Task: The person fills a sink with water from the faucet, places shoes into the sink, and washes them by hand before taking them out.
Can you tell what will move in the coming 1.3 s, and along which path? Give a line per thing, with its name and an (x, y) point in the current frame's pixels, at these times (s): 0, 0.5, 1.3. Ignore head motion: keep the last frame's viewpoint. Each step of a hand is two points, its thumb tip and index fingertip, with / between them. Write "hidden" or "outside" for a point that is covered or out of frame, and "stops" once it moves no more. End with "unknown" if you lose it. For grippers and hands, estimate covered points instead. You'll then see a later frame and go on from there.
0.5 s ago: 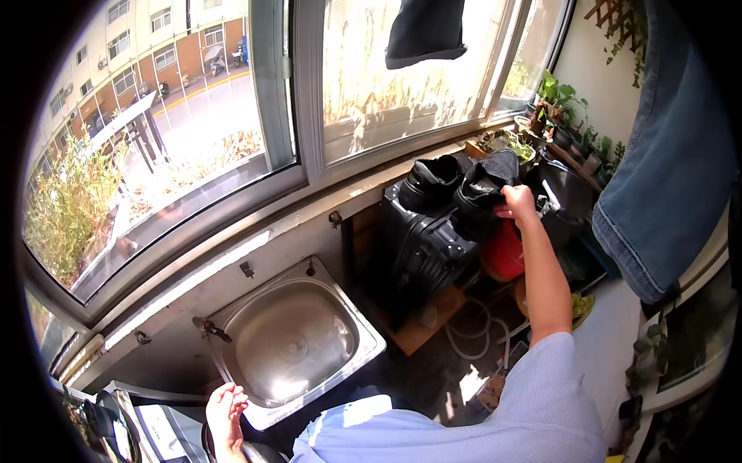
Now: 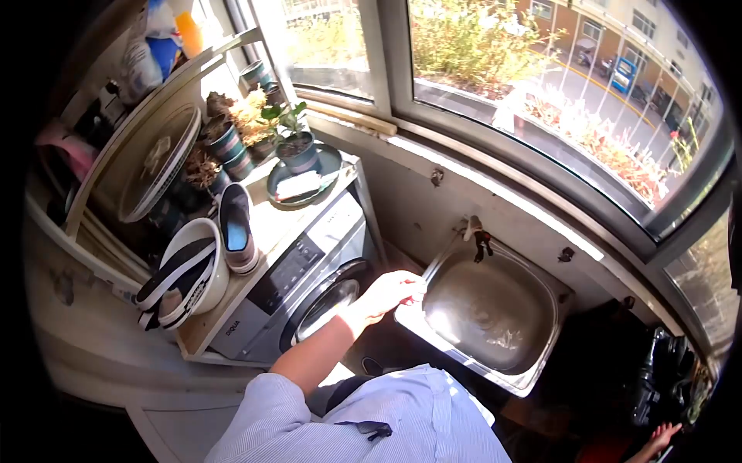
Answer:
dark slip-on shoe with white sole: (236, 227) (222, 227) (445, 289)
left hand: (421, 287)/(424, 286) (264, 264)/(249, 241) (437, 350)/(432, 338)
right hand: (677, 421)/(670, 421) (653, 378)/(637, 374) (474, 294)/(431, 294)

